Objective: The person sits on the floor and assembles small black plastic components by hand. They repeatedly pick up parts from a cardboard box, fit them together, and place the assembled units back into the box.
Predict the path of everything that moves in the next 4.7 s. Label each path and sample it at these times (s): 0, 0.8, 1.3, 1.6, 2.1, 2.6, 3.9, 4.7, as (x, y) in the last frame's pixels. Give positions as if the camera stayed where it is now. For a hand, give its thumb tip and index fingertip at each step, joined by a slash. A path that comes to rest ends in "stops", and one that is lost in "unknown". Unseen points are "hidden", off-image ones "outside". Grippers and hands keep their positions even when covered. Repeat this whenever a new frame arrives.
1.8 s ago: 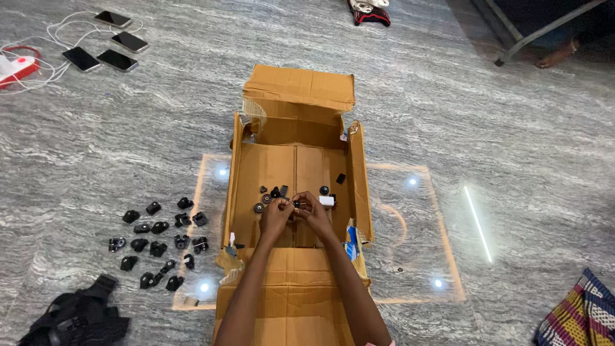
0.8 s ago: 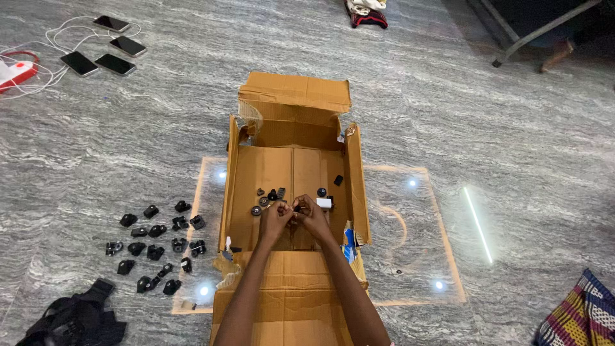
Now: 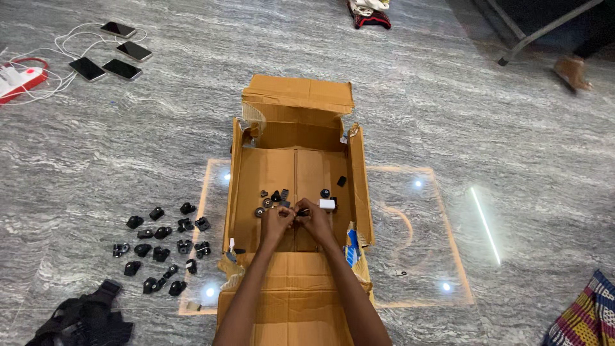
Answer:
small black plastic mount: (301, 212) (313, 205) (321, 202) stops
left hand: (294, 213)/(292, 215) (287, 201)/(287, 201) (299, 226)/(301, 223) (303, 226)/(303, 222) (304, 229)/(300, 219) (306, 231)/(305, 218) (305, 235)/(305, 229) (301, 227)/(303, 224)
right hand: (296, 220)/(297, 210) (306, 207)/(310, 201) (315, 204)/(319, 198) stops

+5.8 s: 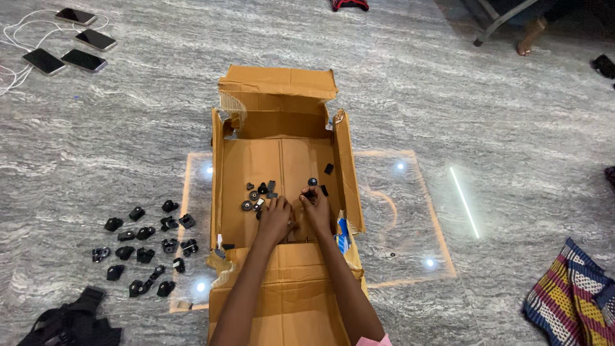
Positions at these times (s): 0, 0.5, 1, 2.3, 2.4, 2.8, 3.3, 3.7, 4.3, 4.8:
small black plastic mount: (308, 194) (308, 195) (307, 197) (296, 194) (282, 204) (305, 195) (295, 194) (291, 197) stops
round black plastic adapter: hidden hidden hidden (260, 218) (260, 218) (260, 218) (263, 214) (265, 210) stops
white charger plug: hidden hidden hidden (278, 212) (275, 215) (300, 196) (320, 204) stops
left hand: (294, 220)/(287, 209) (284, 216)/(287, 210) (285, 217)/(288, 212) (240, 208)/(235, 196) (239, 208)/(235, 196) (238, 206)/(233, 196) (269, 213)/(258, 205) (272, 214)/(269, 210) (281, 206)/(279, 201) (282, 211)/(281, 202)
right hand: (301, 196)/(304, 193) (300, 198)/(303, 193) (300, 200)/(302, 194) (291, 201)/(291, 191) (281, 211)/(279, 200) (301, 194)/(300, 187) (291, 198)/(292, 187) (286, 202)/(290, 188) (288, 202)/(284, 186) (289, 199)/(287, 196)

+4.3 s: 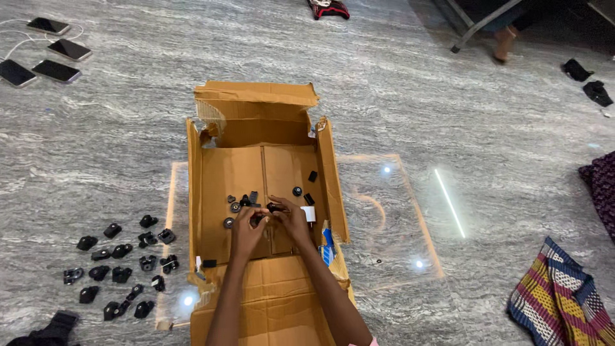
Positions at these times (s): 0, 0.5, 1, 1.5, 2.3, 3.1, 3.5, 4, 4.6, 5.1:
round black plastic adapter: (257, 218) (255, 219) (258, 218) (256, 216) (260, 215) (265, 214) (265, 216) (267, 216) (264, 208) (263, 209)
left hand: (268, 217)/(266, 211) (270, 222)/(268, 212) (268, 216)/(266, 208) (264, 215)/(263, 205) (267, 221)/(264, 203) (267, 219)/(269, 206) (269, 220)/(272, 208) (270, 222)/(274, 207) (268, 215)/(264, 199) (262, 216)/(259, 202)
right hand: (275, 213)/(271, 196) (277, 209)/(275, 205) (282, 206)/(278, 203) (272, 218)/(267, 206) (275, 218)/(274, 210) (273, 219)/(274, 210) (271, 219)/(272, 210) (269, 221)/(274, 206) (270, 216)/(271, 205) (271, 217)/(268, 206)

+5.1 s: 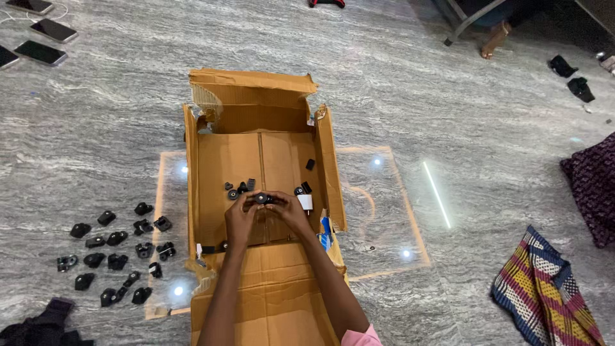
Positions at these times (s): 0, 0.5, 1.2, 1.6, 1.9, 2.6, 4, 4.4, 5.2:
small black plastic mount: (267, 199) (264, 197) (95, 238) (128, 208) (128, 213) stops
round black plastic adapter: (259, 198) (255, 197) (88, 241) (124, 208) (126, 213) stops
round black knob with metal center: (299, 191) (299, 191) (299, 191) (299, 191) (299, 191) (299, 191) (271, 193) (266, 195) (265, 187)
small black plastic bracket: (242, 187) (242, 187) (242, 187) (242, 187) (242, 187) hidden (232, 184) (241, 180) (255, 186)
left hand: (259, 205)/(256, 191) (261, 205)/(255, 187) (105, 239)/(70, 239) (130, 214)/(117, 199) (123, 216)/(103, 198) (250, 186)/(249, 173) (235, 180)/(231, 176) (236, 180)/(240, 173) (256, 187)/(257, 181)
right hand: (268, 207)/(264, 195) (268, 207)/(266, 193) (264, 215)/(257, 189) (266, 218)/(260, 209) (265, 222)/(258, 212) (280, 207)/(275, 202) (275, 203)/(271, 184) (269, 198)/(266, 193) (272, 188)/(268, 182)

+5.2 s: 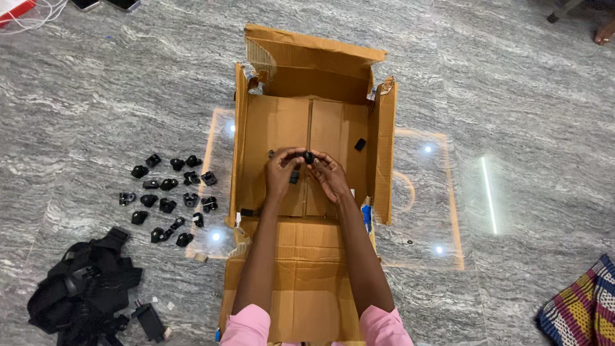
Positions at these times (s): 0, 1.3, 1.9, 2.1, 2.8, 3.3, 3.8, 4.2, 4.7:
round black knob with metal center: (309, 158) (304, 151) (311, 160) (316, 163) (313, 161) (311, 163) (308, 161) (323, 156) (338, 156)
small black plastic bracket: (300, 156) (298, 151) (305, 159) (310, 162) (307, 160) (307, 162) (304, 160) (318, 157) (332, 154)
left hand: (301, 156)/(302, 150) (298, 153)/(298, 148) (303, 157)/(306, 152) (308, 160)/(310, 155) (306, 159)/(308, 154) (306, 159)/(307, 158) (303, 158)/(304, 154) (316, 156)/(317, 151) (331, 156)/(333, 148)
right hand: (316, 159)/(313, 153) (308, 157)/(306, 145) (319, 153)/(309, 167) (335, 150)/(311, 165) (338, 155)/(323, 162) (315, 154)/(310, 161) (313, 158)/(310, 160) (330, 147)/(318, 154) (344, 140)/(333, 148)

